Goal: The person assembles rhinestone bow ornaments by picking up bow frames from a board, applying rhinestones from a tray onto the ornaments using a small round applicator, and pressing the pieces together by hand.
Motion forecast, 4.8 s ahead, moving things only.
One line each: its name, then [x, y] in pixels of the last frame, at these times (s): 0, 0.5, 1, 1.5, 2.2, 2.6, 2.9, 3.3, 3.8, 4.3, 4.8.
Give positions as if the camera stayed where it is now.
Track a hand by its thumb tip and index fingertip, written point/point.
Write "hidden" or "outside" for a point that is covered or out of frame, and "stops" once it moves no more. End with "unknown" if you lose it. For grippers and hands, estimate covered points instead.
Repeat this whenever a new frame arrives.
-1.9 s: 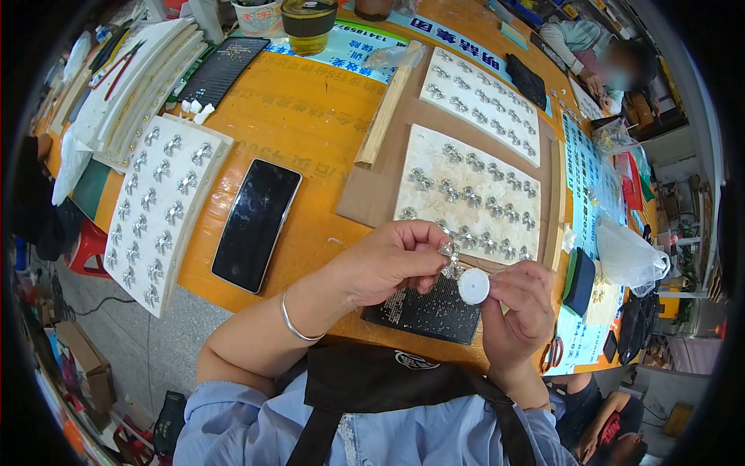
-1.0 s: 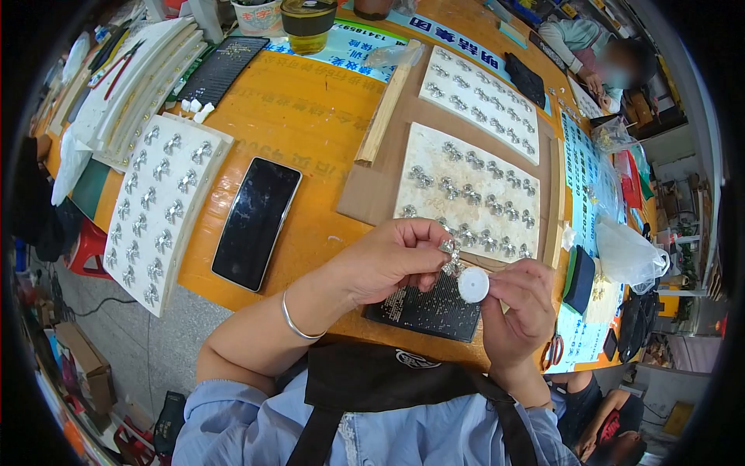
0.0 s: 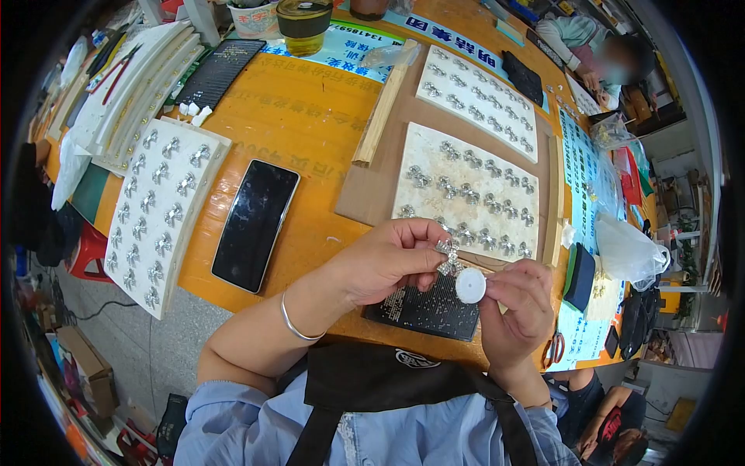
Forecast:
left hand: [440, 255]/[449, 249] [443, 254]/[449, 247] [445, 265]/[452, 252] [446, 273]/[453, 256] stops

